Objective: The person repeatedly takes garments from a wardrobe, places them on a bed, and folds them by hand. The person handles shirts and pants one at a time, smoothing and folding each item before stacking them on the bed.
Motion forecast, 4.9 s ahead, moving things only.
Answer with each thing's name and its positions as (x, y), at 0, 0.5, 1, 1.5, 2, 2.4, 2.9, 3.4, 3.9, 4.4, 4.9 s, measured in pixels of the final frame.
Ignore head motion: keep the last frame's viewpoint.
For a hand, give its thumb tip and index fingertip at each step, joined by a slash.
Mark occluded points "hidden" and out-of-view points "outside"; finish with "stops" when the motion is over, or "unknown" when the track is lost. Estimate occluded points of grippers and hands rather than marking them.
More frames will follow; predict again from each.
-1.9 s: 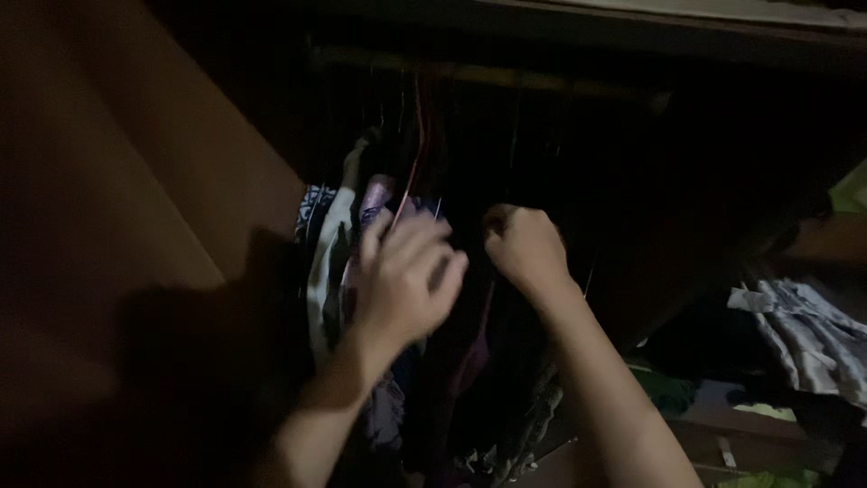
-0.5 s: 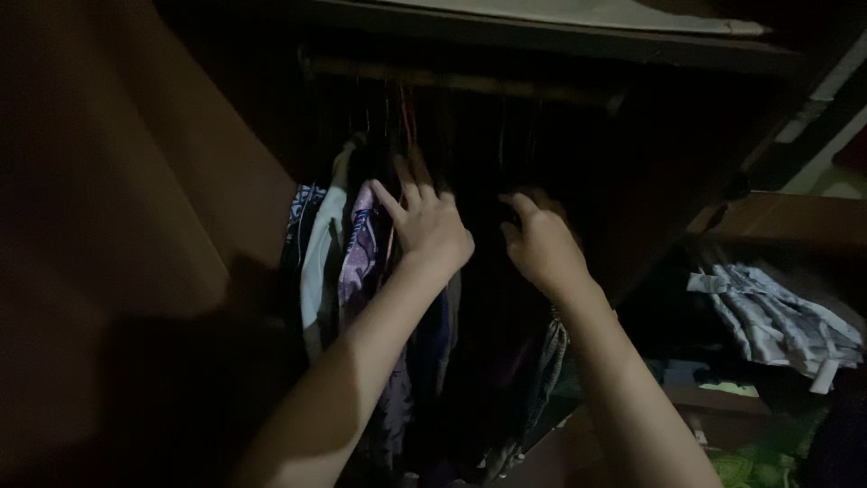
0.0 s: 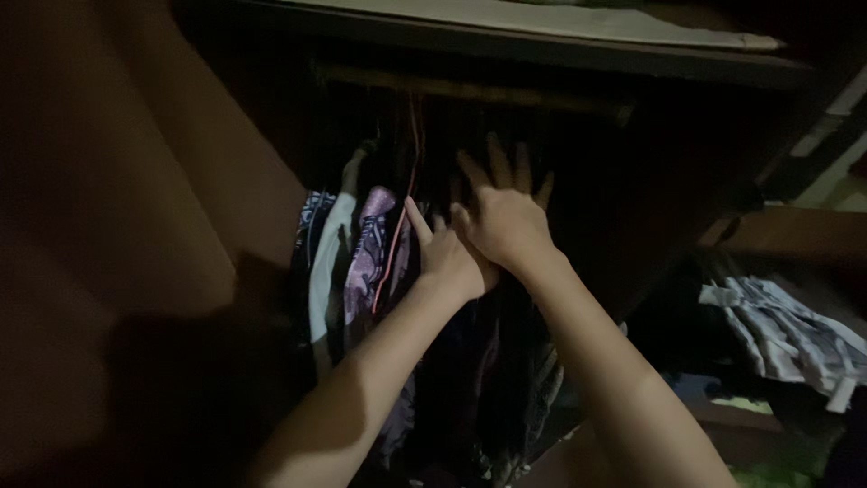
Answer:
lilac patterned garment: (368, 264) (368, 264) (366, 342) (357, 264) (357, 264) (354, 301) (383, 301) (379, 319) (374, 318) (385, 319) (386, 337)
pink hangers: (405, 210) (405, 160) (418, 176) (454, 177) (448, 209) (433, 200) (431, 151) (419, 159) (405, 151) stops
white and olive garment: (329, 258) (329, 258) (329, 258) (329, 258) (329, 258) (302, 333) (332, 343) (317, 235) (324, 235) stops
dark mauve garment: (400, 407) (400, 407) (400, 407) (435, 363) (377, 326) stops
left hand: (500, 254)/(478, 211) (437, 220)/(400, 187) (433, 230)/(410, 183) (461, 256)/(445, 193) (415, 217)/(373, 178) (376, 215)/(337, 188) (401, 233)/(382, 200) (408, 225)/(388, 198) (425, 216)/(388, 198) (449, 230)/(466, 207) (446, 258)/(448, 199)
right hand: (458, 211)/(465, 154) (464, 223)/(451, 176) (483, 216)/(467, 181) (476, 222)/(454, 174) (476, 224)/(446, 173) (462, 228)/(436, 179) (429, 224)/(421, 186) (427, 223)/(425, 178) (423, 240)/(441, 189) (427, 276)/(460, 219) (455, 241)/(462, 197)

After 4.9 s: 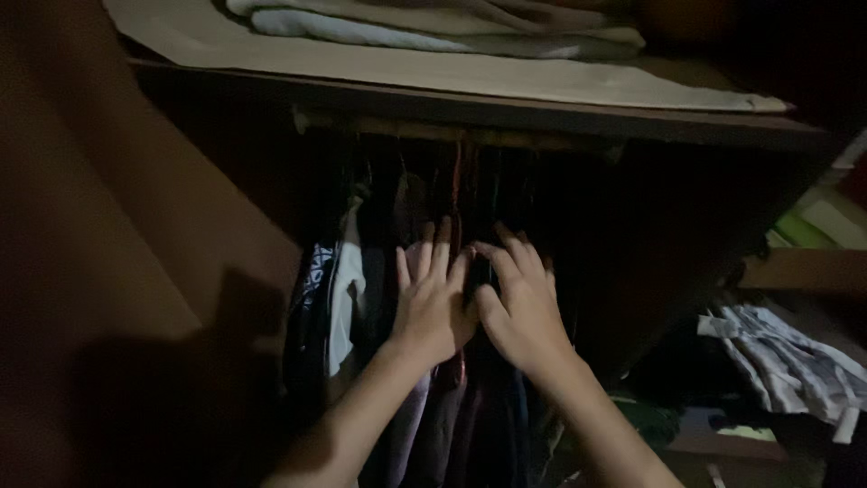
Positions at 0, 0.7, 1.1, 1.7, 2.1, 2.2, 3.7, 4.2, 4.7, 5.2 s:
beige patterned garment on wire hanger: (553, 427) hidden hidden hidden hidden hidden (542, 427) (557, 456) (575, 464) outside
lilac patterned garment: (413, 400) (385, 432) (396, 390) (411, 337) (374, 329) (372, 332) (384, 298) stops
pink hangers: (457, 217) (457, 217) (457, 217) (456, 179) (449, 243) (449, 243) (458, 216) (455, 219) (475, 351) (475, 351)
white and olive garment: (345, 291) (340, 326) (359, 294) (338, 279) (333, 354) (327, 357) (341, 301) stops
left hand: (467, 304)/(466, 240) (460, 300)/(444, 249) (416, 329)/(412, 317) (435, 248)/(397, 226) (395, 239)/(380, 243) (392, 241)/(382, 239) (519, 262)/(507, 258) (510, 263)/(500, 264) (527, 247)/(510, 236) (679, 388)/(682, 323)
right hand: (482, 290)/(484, 240) (323, 274)/(318, 239) (339, 265)/(341, 232) (428, 244)/(432, 202) (469, 254)/(482, 213) (480, 261)/(496, 215) (532, 331)/(540, 316) (563, 312)/(582, 326) (612, 397)/(624, 388) outside

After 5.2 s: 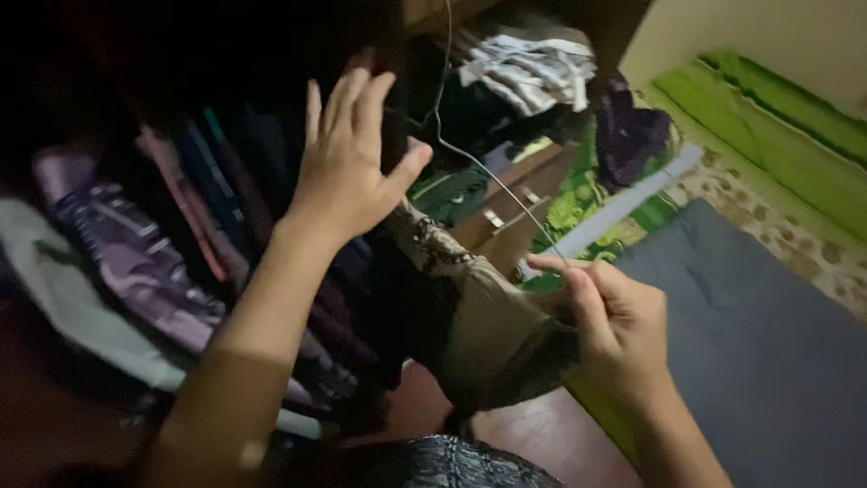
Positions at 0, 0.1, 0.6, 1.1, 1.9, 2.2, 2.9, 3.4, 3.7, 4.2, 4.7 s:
beige patterned garment on wire hanger: (481, 325) (578, 330) outside outside outside outside (803, 343) (794, 315) (780, 301) (783, 290) (757, 299)
left hand: (419, 144)/(384, 77) (436, 131)/(406, 89) (594, 209)/(558, 212) (737, 277)/(694, 278) (729, 288)/(688, 287) (704, 299)/(668, 297) (687, 288)/(655, 287) (685, 260)/(654, 257) (695, 246)/(665, 245) (701, 244)/(684, 231) (662, 278)/(649, 267)
right hand: (576, 272)/(557, 290) (633, 286)/(611, 306) outside outside outside (842, 428)/(849, 457) (790, 423)/(788, 439) (777, 384)/(769, 391) (768, 362)/(763, 371) (763, 352)/(777, 350) (736, 360)/(749, 355)

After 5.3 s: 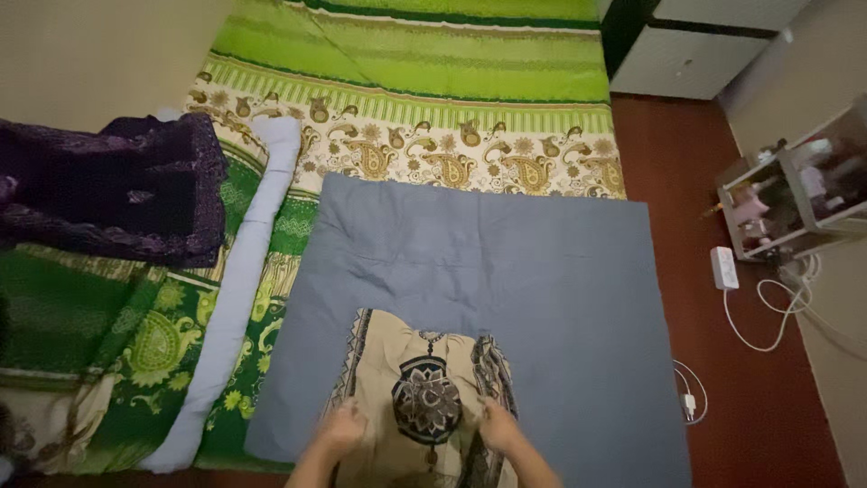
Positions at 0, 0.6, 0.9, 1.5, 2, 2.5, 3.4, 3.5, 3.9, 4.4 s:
beige patterned garment on wire hanger: (425, 401) (438, 383) (443, 363) (439, 372) (432, 391) stops
left hand: (363, 415)/(360, 401) (398, 383)/(388, 381) (399, 366)/(391, 357) (400, 330)/(386, 299) (393, 326)/(375, 292) (361, 326)/(334, 287) (291, 435)/(252, 423) (263, 484)/(229, 472) outside outside
right hand: (477, 416)/(478, 394) (469, 391)/(465, 382) (462, 374)/(459, 361) (461, 318)/(474, 289) (467, 332)/(482, 298) (476, 316)/(484, 274) (392, 323)/(385, 292) (378, 337)/(369, 308) outside/(322, 474) outside

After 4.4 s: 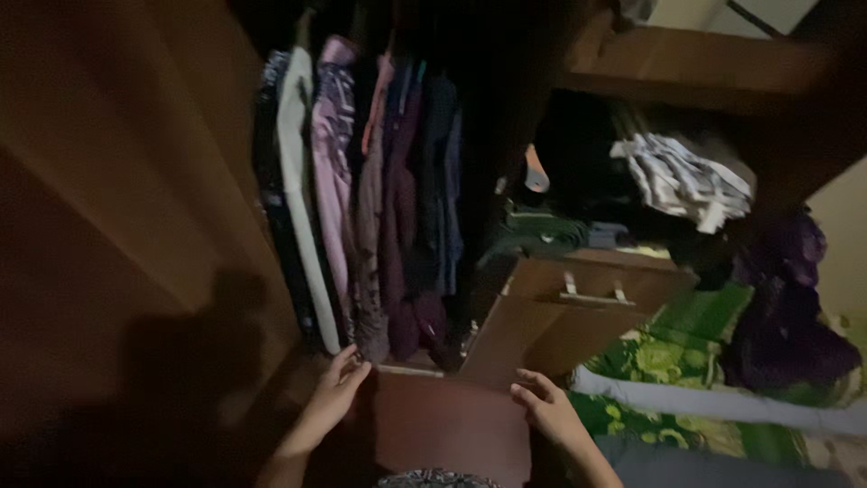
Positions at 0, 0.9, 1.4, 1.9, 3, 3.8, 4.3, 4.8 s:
navy shirt on wire hanger: (450, 203) (434, 222) (440, 210) (464, 232) (523, 361) outside outside outside
left hand: (367, 363)/(356, 348) (399, 148)/(411, 149) (378, 146)/(388, 142) (398, 153)/(403, 149) (517, 205)/(525, 171) (764, 364)/(707, 326) outside outside
right hand: (515, 388)/(516, 378) (418, 79)/(445, 86) (443, 98)/(456, 100) (494, 107)/(495, 88) (607, 457)/(606, 421) outside outside outside

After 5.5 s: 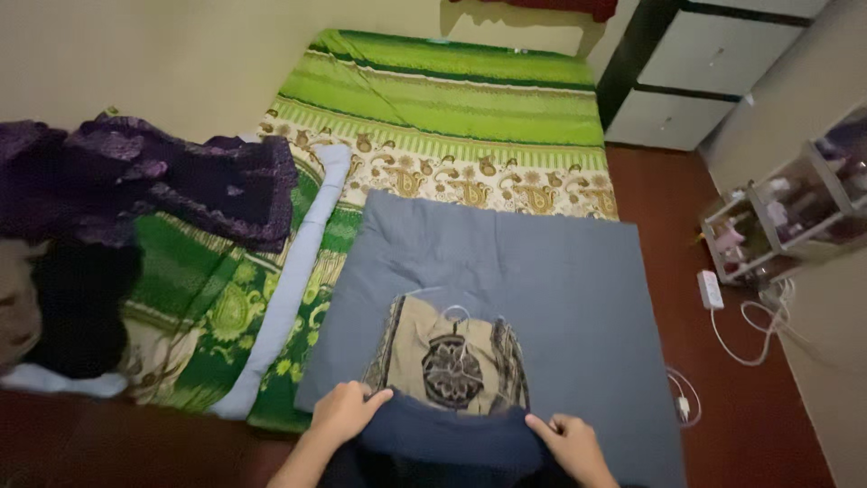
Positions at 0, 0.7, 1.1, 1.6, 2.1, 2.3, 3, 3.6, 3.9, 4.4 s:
navy shirt on wire hanger: (454, 447) (455, 339) (449, 320) (450, 328) (453, 336) (469, 354) stops
left hand: (391, 395)/(368, 406) (404, 313)/(393, 304) (413, 317)/(396, 297) (414, 320)/(396, 296) (402, 341)/(383, 315) (408, 341)/(388, 314) (401, 351)/(379, 324) (391, 348)/(365, 320) (366, 374)/(332, 351) (298, 434)/(253, 417)
right hand: (533, 422)/(561, 444) (526, 339)/(539, 339) (497, 339)/(516, 325) (497, 341)/(517, 325) (496, 341)/(512, 326) (490, 339)/(505, 325) (471, 341)/(478, 323) (492, 338)/(496, 314) (488, 338)/(488, 309) (430, 353)/(416, 316)

